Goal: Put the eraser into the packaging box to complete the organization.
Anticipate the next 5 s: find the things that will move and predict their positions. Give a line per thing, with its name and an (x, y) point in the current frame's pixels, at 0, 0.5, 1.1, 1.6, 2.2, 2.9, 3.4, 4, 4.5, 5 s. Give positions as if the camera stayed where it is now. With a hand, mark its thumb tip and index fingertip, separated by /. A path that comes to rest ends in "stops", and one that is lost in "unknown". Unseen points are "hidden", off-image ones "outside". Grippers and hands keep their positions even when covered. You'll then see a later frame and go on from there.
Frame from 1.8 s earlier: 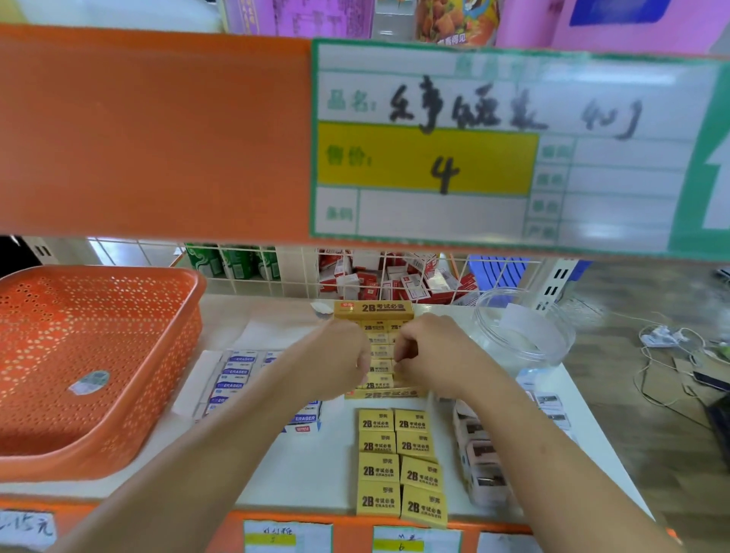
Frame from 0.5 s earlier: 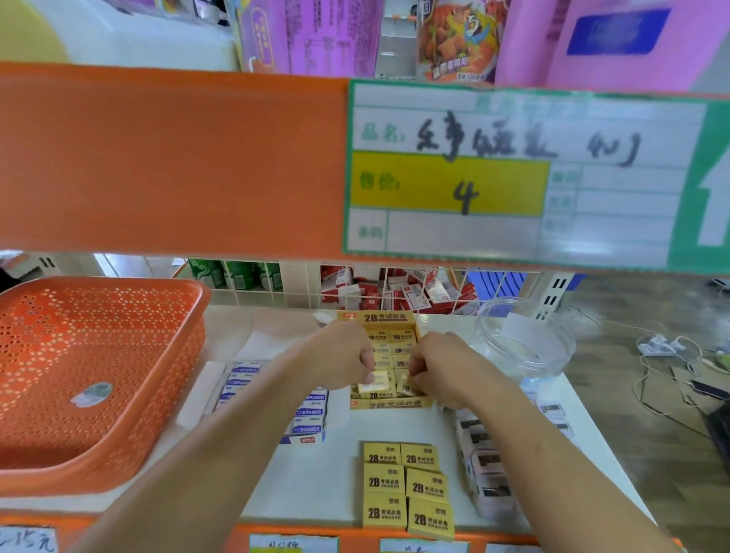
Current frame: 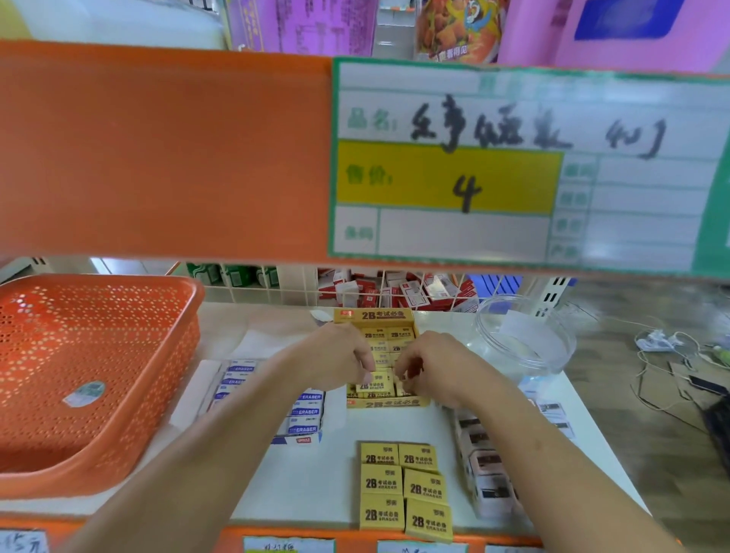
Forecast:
yellow 2B eraser: (381, 479) (381, 479) (381, 479) (381, 479) (384, 479) (365, 372) (370, 375) (357, 335) (351, 330) (374, 330)
yellow 2B eraser: (424, 485) (424, 485) (424, 485) (424, 485) (419, 484) (394, 364) (385, 354) (381, 331) (377, 330) hidden
left hand: (375, 375)/(377, 370) (387, 380)/(375, 379) (382, 373)/(373, 377) (416, 371)/(407, 371) (392, 485)/(390, 455) (368, 366)/(367, 373) (368, 363)/(371, 366) (348, 318)/(351, 321) (348, 337)/(347, 323) (370, 334)/(362, 312)
right hand: (404, 382)/(392, 375) (418, 378)/(401, 381) (419, 357)/(402, 354) (440, 348)/(422, 352) (431, 463)/(411, 447) (391, 359)/(387, 353) (387, 347)/(381, 339) (391, 327)/(381, 322) (389, 330)/(377, 328) (408, 390)/(395, 370)

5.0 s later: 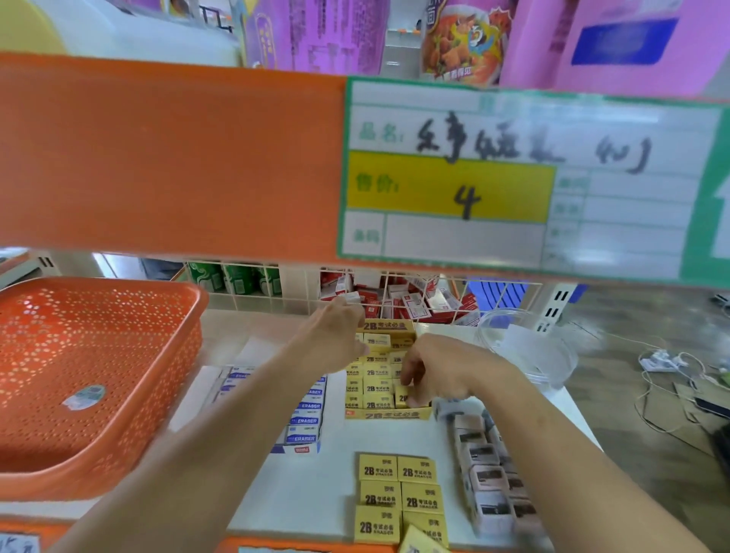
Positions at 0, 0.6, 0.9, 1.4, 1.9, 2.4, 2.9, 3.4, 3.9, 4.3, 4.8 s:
yellow 2B eraser: (378, 525) (378, 525) (378, 525) (378, 525) (385, 522) (380, 408) (350, 353) (352, 354) hidden hidden hidden
yellow 2B eraser: (422, 543) (422, 543) (422, 543) (422, 543) outside (416, 433) (386, 359) (378, 355) hidden hidden hidden
yellow 2B eraser: (378, 466) (378, 466) (378, 466) (378, 466) (378, 466) (378, 466) (378, 466) (378, 466) (378, 466) (385, 465) (377, 365)
yellow 2B eraser: (416, 470) (416, 470) (416, 470) (416, 470) (416, 470) (416, 470) (416, 470) (416, 470) (416, 470) (411, 467) (407, 358)
left hand: (371, 345)/(363, 323) (366, 351)/(367, 330) (359, 344)/(353, 330) (379, 370)/(382, 372) (382, 531)/(387, 492) (379, 416)/(373, 404) (349, 348)/(350, 347) (350, 361)/(350, 343) (387, 431)/(385, 423) (380, 470)/(374, 458) (379, 362)/(372, 359)
right hand: (408, 402)/(396, 381) (408, 338)/(399, 346) (407, 335)/(400, 341) (403, 380)/(400, 383) (414, 550)/(412, 510) (406, 427)/(413, 429) (389, 350)/(380, 343) (377, 354)/(375, 346) (424, 440)/(417, 435) (424, 463)/(413, 444) (407, 355)/(408, 349)

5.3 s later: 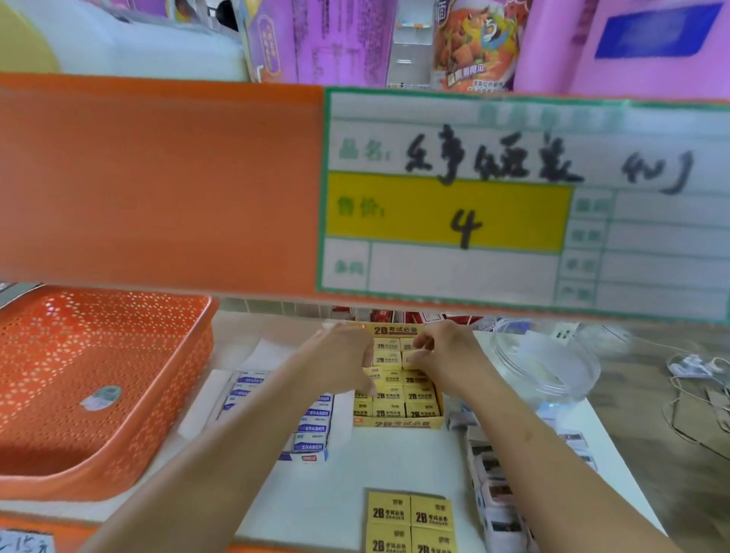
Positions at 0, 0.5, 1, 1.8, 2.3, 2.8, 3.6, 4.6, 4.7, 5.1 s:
yellow 2B eraser: (389, 507) (389, 507) (389, 507) (397, 512) (381, 390) (362, 380) (367, 376) hidden hidden hidden
yellow 2B eraser: (431, 512) (431, 512) (431, 512) (427, 513) (404, 388) (385, 377) (394, 375) hidden hidden hidden
yellow 2B eraser: (389, 538) (389, 538) (389, 538) (389, 538) (389, 538) (389, 538) (389, 538) (399, 512) (402, 449) (395, 387)
yellow 2B eraser: (433, 542) (433, 542) (433, 542) (433, 542) (433, 542) (433, 542) (433, 542) (423, 494) (427, 429) (418, 378)
left hand: (380, 384)/(369, 360) (391, 370)/(359, 359) (387, 361)/(366, 352) (395, 509)/(395, 484) (382, 388)/(368, 386) (368, 393)/(357, 369) (352, 385)/(356, 377) (393, 510)/(390, 492) (396, 451)/(388, 441) (394, 386)/(382, 379)
right hand: (412, 352)/(411, 349) (416, 358)/(417, 340) (423, 366)/(412, 358) (433, 490)/(426, 489) (398, 372)/(403, 374) (384, 375)/(384, 360) (407, 370)/(401, 372) (429, 494)/(426, 476) (425, 424)/(427, 421) (423, 369)/(415, 365)

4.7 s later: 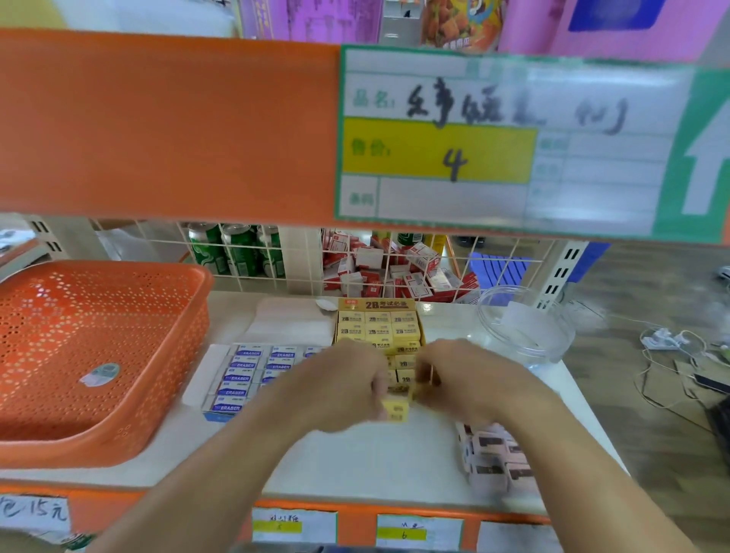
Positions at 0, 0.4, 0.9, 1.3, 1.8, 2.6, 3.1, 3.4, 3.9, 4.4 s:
yellow 2B eraser: (395, 407) (386, 355) (381, 358) (378, 358) (356, 356) hidden hidden hidden hidden hidden
yellow 2B eraser: (417, 389) (408, 347) (409, 343) (408, 342) (408, 343) hidden hidden hidden hidden hidden
pale blue pencil sharpener: hidden hidden hidden hidden hidden (451, 381) (451, 381) (454, 380) (454, 378) (470, 354)
left hand: (389, 409)/(382, 401) (386, 354)/(375, 348) (386, 364)/(382, 343) (384, 363)/(377, 343) (363, 350)/(361, 340) (425, 360)/(423, 343) (441, 375)/(452, 366) (441, 376)/(449, 365) (440, 377)/(445, 375) (483, 354)/(474, 360)
right hand: (416, 385)/(418, 383) (413, 338)/(406, 335) (414, 340)/(405, 328) (414, 339)/(408, 330) (411, 338)/(399, 322) (461, 349)/(448, 328) (521, 382)/(501, 355) (511, 395)/(487, 364) (508, 412)/(503, 393) (518, 408)/(515, 391)

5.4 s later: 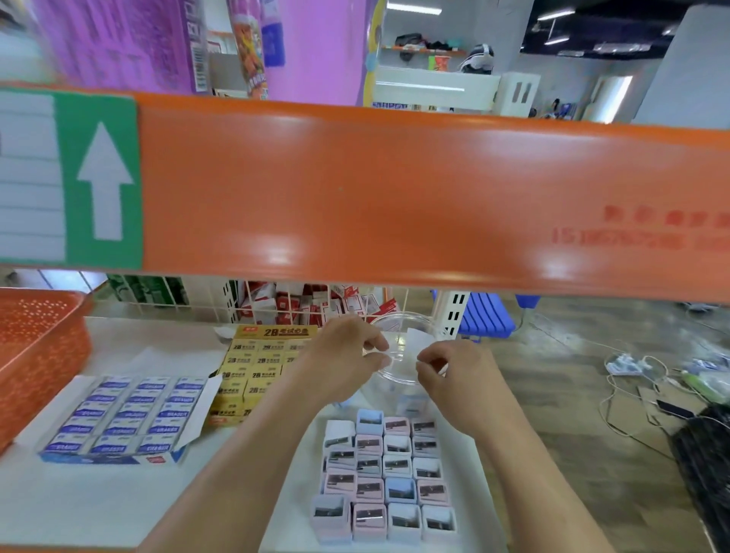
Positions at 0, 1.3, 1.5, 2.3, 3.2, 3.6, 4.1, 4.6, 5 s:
blue pencil sharpener: hidden (392, 349) (390, 354) (380, 370) (380, 370) hidden hidden hidden hidden
white pencil sharpener: (339, 433) (339, 433) (339, 433) (339, 433) (347, 402) (361, 353) hidden hidden hidden
pale pink pencil sharpener: (397, 425) (397, 425) (397, 425) (397, 425) (391, 412) (393, 361) hidden hidden hidden
left hand: (390, 352)/(387, 346) (392, 342)/(392, 331) (393, 352)/(386, 333) (339, 396)/(339, 409) (354, 398)/(342, 404) (371, 349)/(367, 345) (349, 355)/(346, 362) (373, 425)/(346, 432) (375, 427)/(365, 415)
right hand: (419, 358)/(414, 356) (409, 357)/(409, 369) (407, 357)/(410, 368) (417, 369)/(416, 383) (385, 410)/(389, 415) (391, 358)/(398, 351) (404, 357)/(401, 367) (418, 409)/(418, 409) (412, 414)/(408, 407)

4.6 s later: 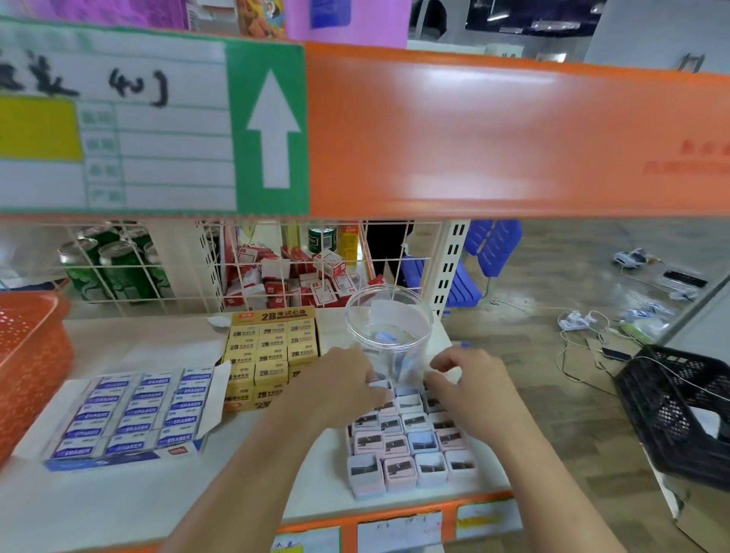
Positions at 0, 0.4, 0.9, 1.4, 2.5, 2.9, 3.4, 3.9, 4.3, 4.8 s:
pastel pencil sharpener: (380, 389) (381, 388) (383, 352) (373, 325) hidden hidden hidden hidden hidden hidden
pastel pencil sharpener: (431, 385) (430, 381) (435, 352) (412, 327) hidden hidden hidden hidden hidden hidden
pale pink pencil sharpener: hidden hidden (383, 392) (383, 392) (359, 404) (357, 405) (356, 376) (364, 327) hidden hidden
pale pink pencil sharpener: hidden hidden hidden hidden (382, 403) (380, 401) (376, 379) (404, 335) hidden hidden
left hand: (389, 388)/(362, 398) (390, 391)/(380, 380) (388, 356)/(386, 349) (380, 320)/(372, 313) (358, 395)/(352, 398) (354, 399)/(357, 396) (351, 368)/(356, 361) (374, 319)/(367, 307) (377, 381)/(367, 393) (385, 425)/(376, 410)
right hand: (428, 369)/(427, 369) (421, 375)/(416, 369) (427, 364)/(433, 355) (406, 321)/(404, 314) (385, 396)/(389, 396) (381, 402)/(375, 400) (374, 373)/(385, 378) (402, 327)/(406, 326) (392, 382)/(393, 387) (404, 389)/(386, 381)

